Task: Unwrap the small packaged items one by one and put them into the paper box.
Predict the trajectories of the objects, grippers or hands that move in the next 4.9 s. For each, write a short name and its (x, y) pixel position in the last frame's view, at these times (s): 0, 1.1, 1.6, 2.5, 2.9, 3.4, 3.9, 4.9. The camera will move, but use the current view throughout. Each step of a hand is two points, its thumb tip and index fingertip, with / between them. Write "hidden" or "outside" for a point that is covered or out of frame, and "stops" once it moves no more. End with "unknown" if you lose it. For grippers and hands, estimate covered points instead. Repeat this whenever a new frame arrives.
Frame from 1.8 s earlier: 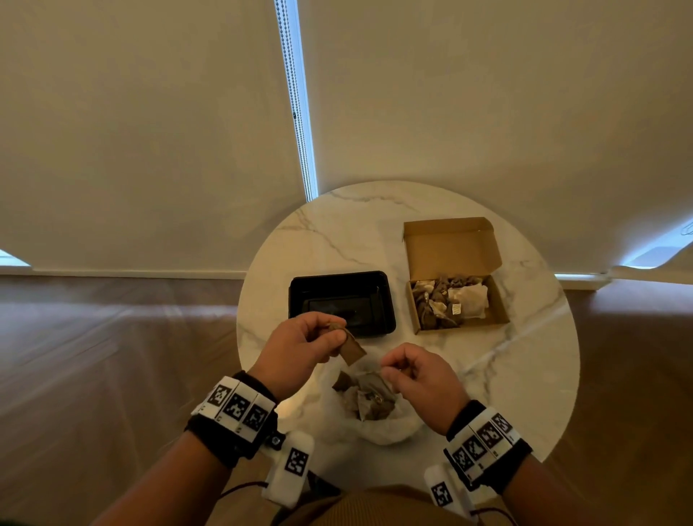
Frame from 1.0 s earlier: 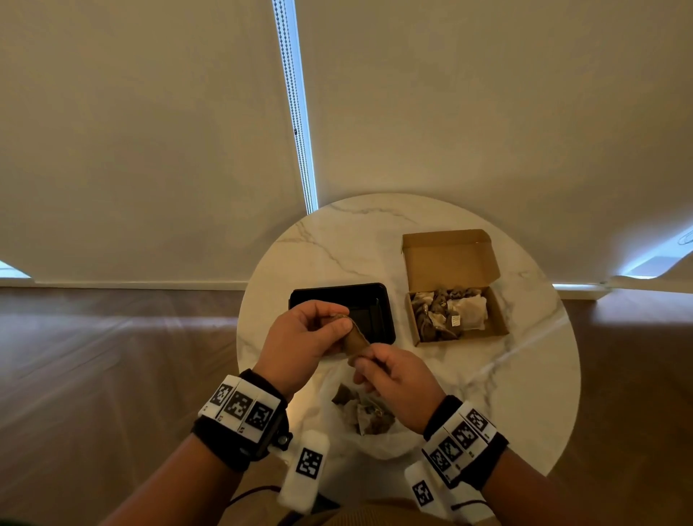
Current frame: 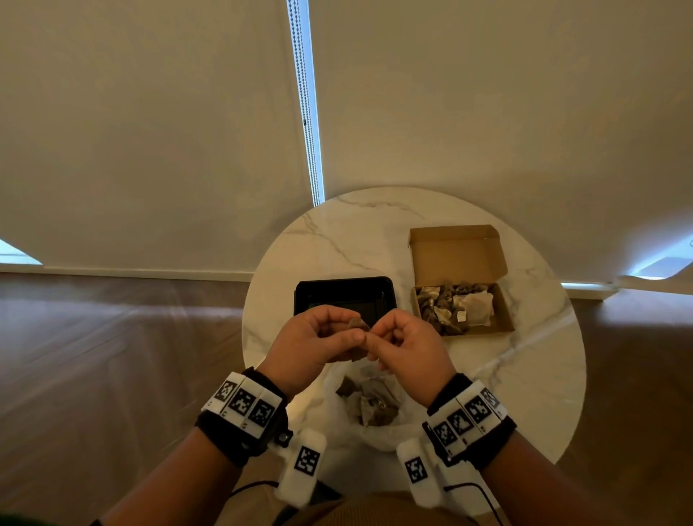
brown tea bag: (357, 329) (311, 394) (318, 381) (402, 372) (382, 341) (343, 309) (346, 328) (376, 358)
brown tea bag: hidden hidden (379, 373) (419, 329) (401, 313) (356, 280) (362, 312) (395, 340)
left hand: (360, 336)/(357, 322) (312, 382)/(315, 367) (317, 369)/(322, 357) (402, 360)/(420, 354) (385, 324)/(394, 313) (339, 293)/(345, 284) (349, 322)/(361, 320) (377, 344)/(387, 340)
right hand: (361, 336)/(372, 337) (335, 386)/(336, 374) (382, 387)/(384, 376) (433, 307)/(420, 326) (416, 311)/(408, 328) (404, 365)/(392, 365) (403, 380)/(377, 357) (402, 329)/(388, 323)

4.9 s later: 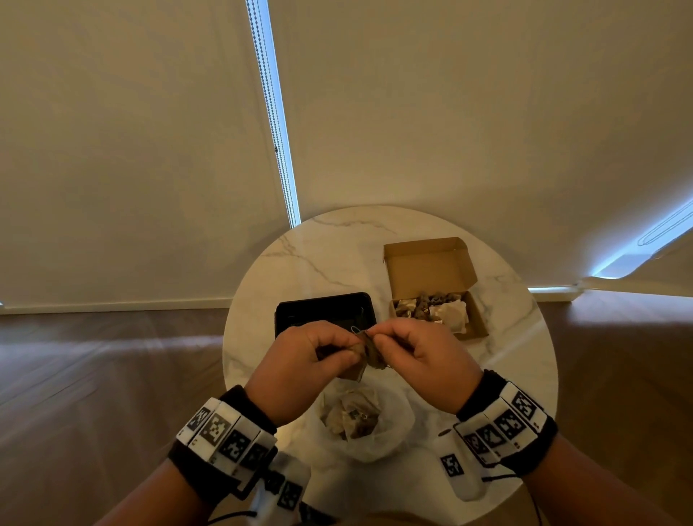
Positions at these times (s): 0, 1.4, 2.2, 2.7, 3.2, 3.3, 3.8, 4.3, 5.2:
brown tea bag: (354, 369) (420, 379) (408, 330) (430, 333) hidden hidden hidden hidden hidden
left hand: (354, 355)/(363, 350) (424, 363)/(432, 359) (409, 323)/(410, 313) (424, 329)/(426, 325) (418, 336)/(422, 332) (419, 337)/(421, 332) (372, 355)/(370, 347) (318, 423)/(323, 396) (322, 401)/(314, 388)
right hand: (377, 339)/(363, 334) (429, 359)/(410, 334) (457, 380)/(450, 367) (490, 401)/(484, 392) (494, 409)/(489, 400) (494, 411)/(490, 402) (451, 403)/(446, 396) (343, 410)/(338, 407) (337, 404)/(343, 409)

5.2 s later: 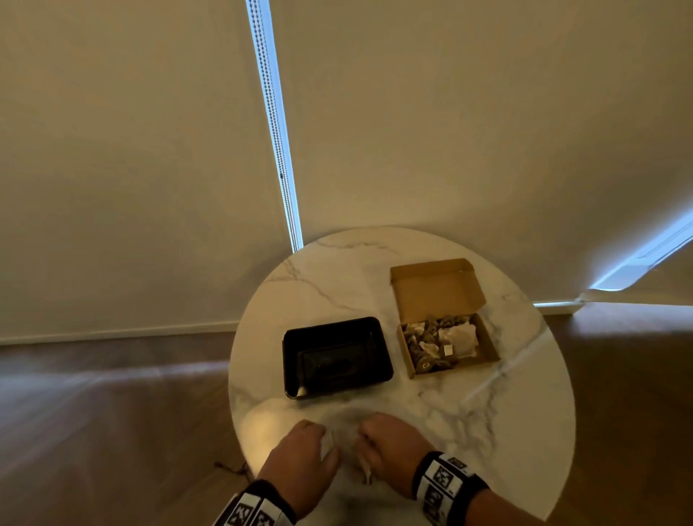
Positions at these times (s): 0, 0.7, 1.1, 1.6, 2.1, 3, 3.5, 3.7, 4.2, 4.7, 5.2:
small cream tea bag: hidden (366, 416) (351, 405) (300, 424) (296, 438) (325, 423) (352, 423) (364, 416) (361, 410) (398, 414) hidden
translucent white tea pouch: hidden hidden hidden hidden hidden (387, 435) (383, 425) (386, 416) (376, 423) (397, 429) (435, 398)
left hand: (340, 437)/(330, 422) (364, 424)/(371, 420) (351, 419)/(355, 411) (307, 434)/(312, 432) (304, 451)/(307, 453) (332, 434)/(334, 439) (357, 431)/(364, 424) (370, 424)/(373, 421) (370, 418)/(369, 421) (409, 429)/(390, 373) (450, 420)/(419, 340)
right hand: (355, 439)/(361, 444) (374, 413)/(368, 409) (371, 411)/(370, 407) (346, 438)/(357, 434) (357, 448)/(361, 449) (389, 432)/(397, 432) (399, 411)/(404, 415) (397, 409)/(402, 413) (385, 441)/(391, 441) (408, 418)/(401, 407) (444, 418)/(437, 410)

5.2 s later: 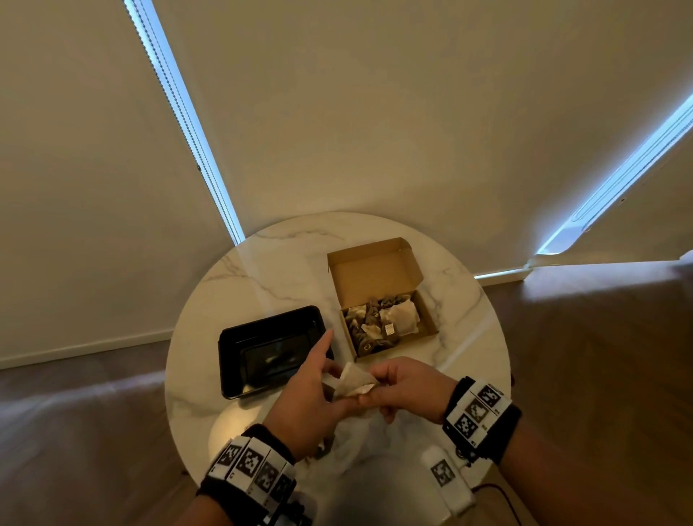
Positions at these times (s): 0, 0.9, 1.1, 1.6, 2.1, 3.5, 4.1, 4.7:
translucent white tea pouch: (354, 382) (405, 322) stops
white tea pouches: hidden hidden hidden hidden hidden (235, 383) (220, 445) (226, 421)
left hand: (365, 402)/(334, 327) (307, 462)/(296, 438) (312, 459)/(301, 435) (295, 426)/(292, 410) (274, 446)/(271, 423) (226, 391)/(225, 393) (219, 457)/(212, 446) (222, 431)/(221, 423)
right hand: (360, 400)/(353, 394) (412, 322)/(409, 313) (408, 319)/(408, 308) (386, 341)/(386, 337) (288, 441)/(290, 416) (297, 417)/(296, 418) (277, 469)/(284, 455) (298, 414)/(302, 408)

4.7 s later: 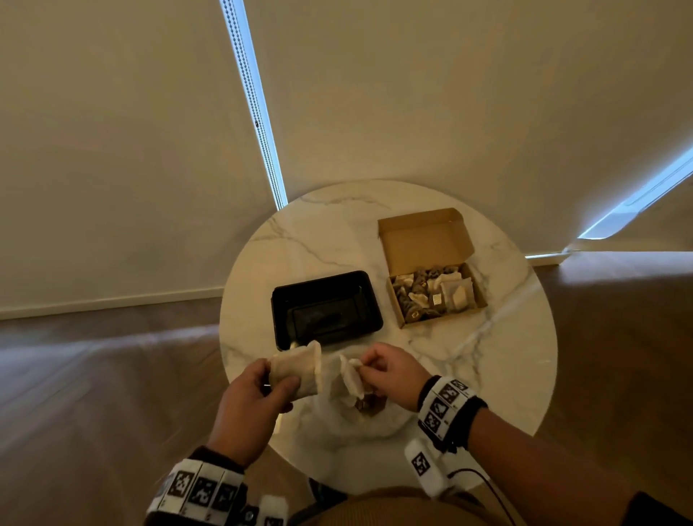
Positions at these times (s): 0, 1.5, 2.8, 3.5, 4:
white tea pouches: (296, 370) (354, 330) (407, 358) (460, 291) (458, 297)
left hand: (293, 379)/(290, 371) (320, 296)/(362, 319) (400, 341)/(410, 337) (348, 374)/(350, 366) (351, 380)/(352, 371)
right hand: (357, 371)/(360, 366) (360, 329)/(361, 331) (402, 380)/(393, 361) (464, 293)/(469, 291) (466, 292)/(466, 291)

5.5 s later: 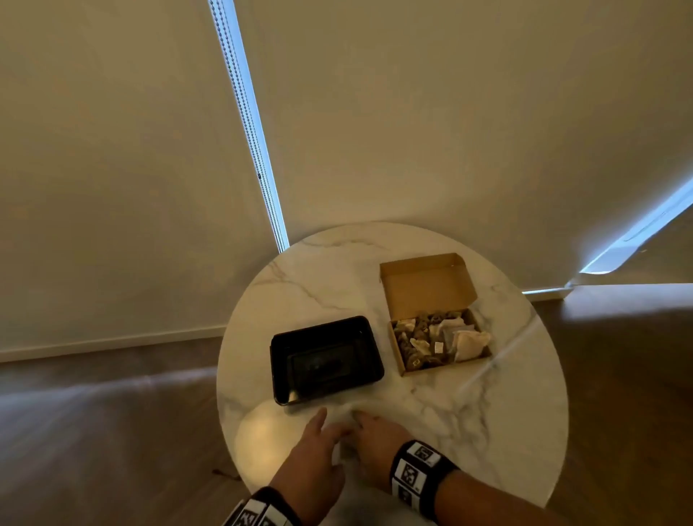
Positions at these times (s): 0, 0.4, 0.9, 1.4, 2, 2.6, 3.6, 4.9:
white tea pouch: hidden hidden hidden (355, 441) (379, 392) (447, 351) (470, 340) (472, 349)
left hand: (337, 464)/(356, 420) (341, 459)/(342, 416) (335, 465)/(330, 414) (332, 454)/(324, 411) (363, 401)/(365, 399) (371, 405)/(370, 410) (345, 445)/(345, 447) (333, 465)/(318, 416)
right hand: (351, 449)/(344, 433) (362, 456)/(356, 443) (360, 465)/(361, 450) (351, 452)/(354, 436) (375, 411)/(382, 380) (450, 364)/(447, 350) (472, 341)/(482, 338) (390, 447)/(379, 420)

